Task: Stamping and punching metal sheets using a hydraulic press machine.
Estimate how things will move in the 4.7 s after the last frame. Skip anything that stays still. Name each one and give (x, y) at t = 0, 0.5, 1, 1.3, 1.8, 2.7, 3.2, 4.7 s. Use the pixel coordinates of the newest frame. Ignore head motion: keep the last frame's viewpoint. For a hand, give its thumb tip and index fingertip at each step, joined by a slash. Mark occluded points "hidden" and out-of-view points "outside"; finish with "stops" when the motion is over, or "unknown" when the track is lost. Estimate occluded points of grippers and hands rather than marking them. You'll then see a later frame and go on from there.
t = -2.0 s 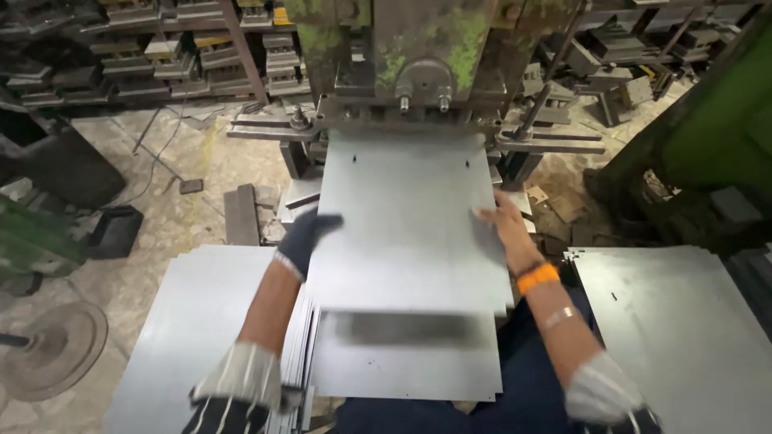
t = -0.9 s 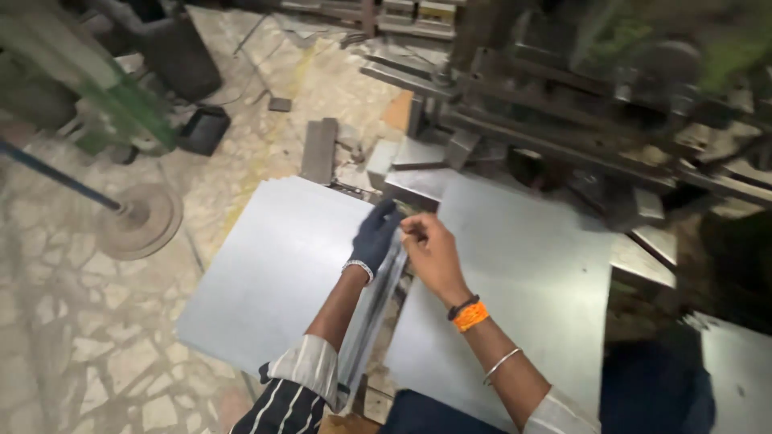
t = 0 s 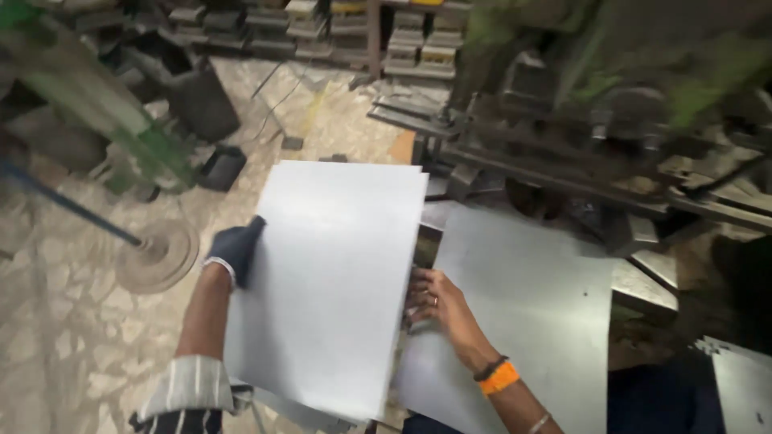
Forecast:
grey metal sheet: (328, 283) (546, 276) (557, 221) (567, 223) (567, 227) (549, 304) (522, 334) (522, 334)
grey metal sheet: hidden (296, 297) (296, 297) (296, 297) (296, 297) (296, 297) (296, 297) (475, 280)
left hand: (259, 220)/(254, 245) (485, 260)/(460, 235) (500, 180)/(481, 178) (508, 184)/(485, 182) (504, 188)/(480, 184) (481, 271)/(459, 250) (376, 245)/(370, 227) (381, 252)/(388, 232)
right hand: (438, 275)/(412, 270) (641, 293)/(656, 273) (644, 219)/(650, 213) (645, 215)/(648, 212) (649, 223)/(655, 226) (624, 317)/(644, 292) (549, 291)/(558, 271) (569, 298)/(565, 296)

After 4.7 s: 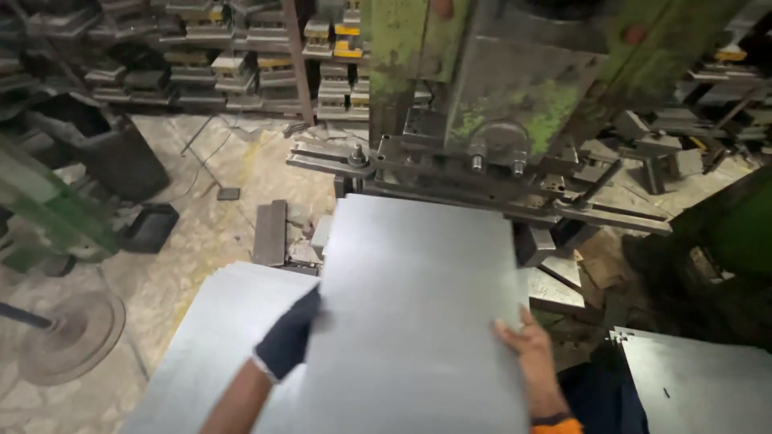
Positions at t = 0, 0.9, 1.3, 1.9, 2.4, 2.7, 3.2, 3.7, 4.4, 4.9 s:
grey metal sheet: (420, 319) (456, 254) (456, 252) (457, 254) (459, 279) (446, 357) (444, 378) stops
grey metal sheet: (229, 350) (229, 350) (229, 350) (229, 350) (229, 350) (229, 350) (229, 350) (218, 382) (374, 330) (470, 266)
left hand: (312, 309)/(320, 286) (409, 214)/(396, 213) (414, 216)/(399, 212) (414, 210)/(397, 207) (407, 251)/(386, 237) (383, 337)/(379, 309) (314, 281)/(313, 267) (175, 332)/(150, 354) (289, 274)/(296, 280) (400, 259)/(374, 238)
right hand: (499, 330)/(496, 328) (537, 234)/(540, 232) (538, 233)/(542, 234) (538, 228)/(540, 229) (538, 271)/(547, 253) (535, 368)/(542, 334) (380, 308)/(372, 299) (305, 356)/(296, 349) (453, 336)/(470, 322) (542, 264)/(547, 250)

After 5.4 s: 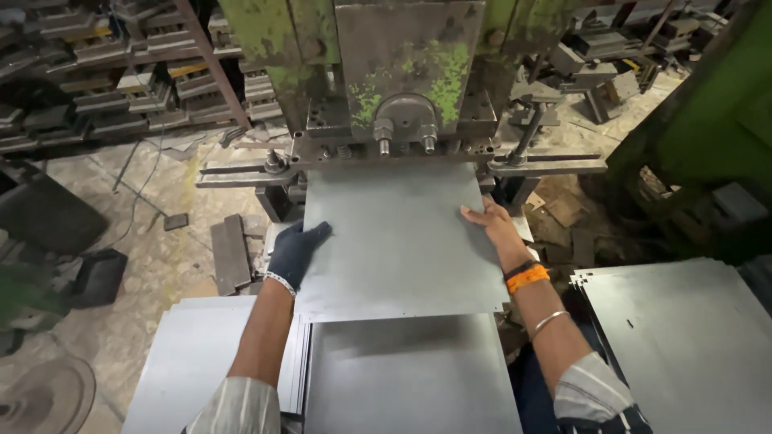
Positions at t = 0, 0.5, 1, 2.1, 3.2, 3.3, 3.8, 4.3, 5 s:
grey metal sheet: (398, 237) (396, 242) (390, 248) (392, 355) (396, 372) stops
grey metal sheet: (211, 368) (211, 368) (211, 368) (211, 368) (176, 421) (180, 410) (310, 345) (395, 257) (393, 236)
left hand: (334, 228)/(317, 223) (332, 227)/(320, 224) (329, 219)/(317, 223) (295, 351)/(292, 327) (81, 372)/(75, 410) (71, 367)/(71, 402) (222, 333)/(231, 319) (332, 254)/(320, 245) (328, 214)/(316, 218)
right hand: (459, 211)/(466, 203) (458, 214)/(463, 206) (453, 215)/(457, 208) (461, 345)/(478, 314) (250, 379)/(239, 360) (266, 362)/(264, 329) (384, 347)/(402, 311) (465, 241)/(468, 231) (462, 208)/(466, 198)

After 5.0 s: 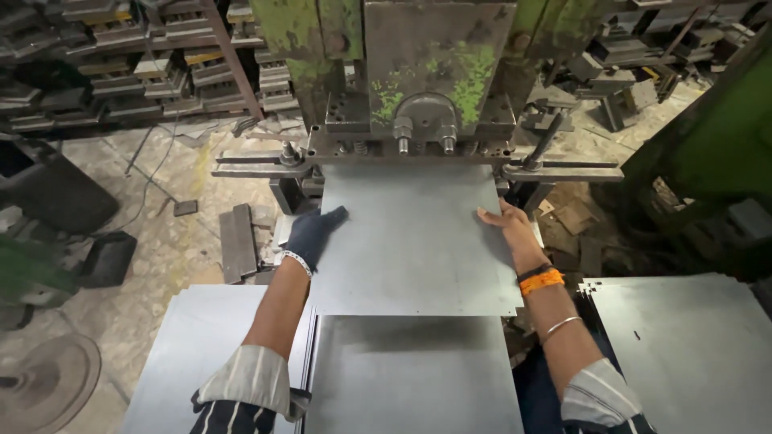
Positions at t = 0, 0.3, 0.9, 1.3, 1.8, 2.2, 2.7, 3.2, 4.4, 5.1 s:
grey metal sheet: (413, 237) (408, 240) (413, 245) (410, 327) (411, 344) (409, 373) stops
grey metal sheet: (205, 362) (205, 362) (205, 362) (205, 362) (205, 362) (205, 362) (220, 396) (189, 381) (411, 234) (414, 231)
left hand: (350, 212)/(336, 216) (349, 209)/(334, 215) (353, 209)/(339, 209) (343, 310)/(320, 295) (316, 299)/(295, 286) (339, 286)/(326, 273) (166, 356)/(119, 374) (98, 344)/(86, 380) (348, 231)/(337, 226) (350, 216)/(337, 213)
right hand: (484, 214)/(489, 204) (477, 216)/(483, 208) (481, 213)/(488, 200) (484, 315)/(496, 282) (481, 331)/(491, 316) (319, 320)/(314, 306) (242, 360)/(237, 349) (257, 352)/(268, 323) (483, 220)/(486, 212) (478, 204)/(485, 203)

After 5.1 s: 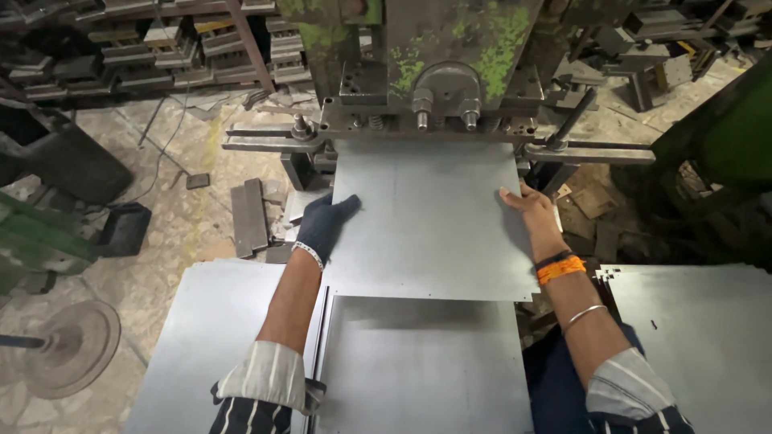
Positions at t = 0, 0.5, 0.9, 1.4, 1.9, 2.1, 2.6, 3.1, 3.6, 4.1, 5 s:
grey metal sheet: (428, 217) (425, 220) (422, 220) (434, 316) (424, 328) (423, 328) (426, 304) stops
grey metal sheet: (217, 350) (217, 350) (217, 350) (217, 350) (217, 350) (217, 350) (233, 365) (214, 364) (282, 315) (424, 258) (419, 212)
left hand: (362, 200)/(349, 196) (363, 199)/(346, 197) (361, 196)/(345, 191) (362, 320)/(342, 296) (346, 292)/(327, 277) (365, 292)/(341, 268) (227, 315)/(188, 299) (146, 317)/(133, 340) (174, 295)/(182, 293) (354, 254)/(346, 240) (361, 186)/(345, 187)
right hand: (498, 191)/(506, 190) (497, 192)/(506, 188) (504, 190)/(509, 185) (516, 308)/(525, 275) (492, 316)/(505, 284) (454, 309)/(455, 282) (285, 334)/(274, 316) (291, 339)/(283, 323) (359, 311)/(362, 322) (515, 252)/(514, 233) (500, 189)/(503, 187)

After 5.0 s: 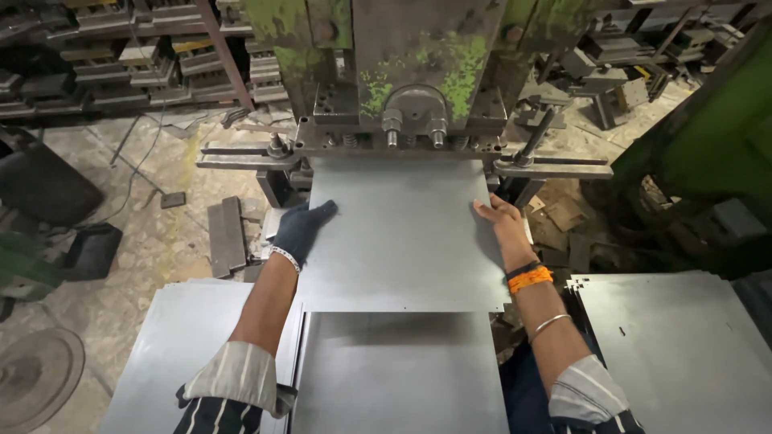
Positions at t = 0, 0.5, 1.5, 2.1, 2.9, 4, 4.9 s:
grey metal sheet: (401, 231) (400, 235) (401, 365) (400, 346) (379, 317) stops
grey metal sheet: (193, 362) (193, 362) (193, 362) (193, 362) (177, 399) (274, 336) (394, 245)
left hand: (342, 207)/(326, 208) (330, 210)/(323, 208) (325, 356)/(319, 331) (347, 305)/(315, 277) (168, 336)/(112, 349) (209, 309)/(222, 291) (332, 242)/(322, 231)
right hand: (478, 207)/(481, 205) (479, 206)/(481, 204) (483, 356)/(485, 323) (465, 331)/(493, 307) (248, 347)/(239, 335) (403, 312)/(430, 294) (473, 232)/(482, 230)

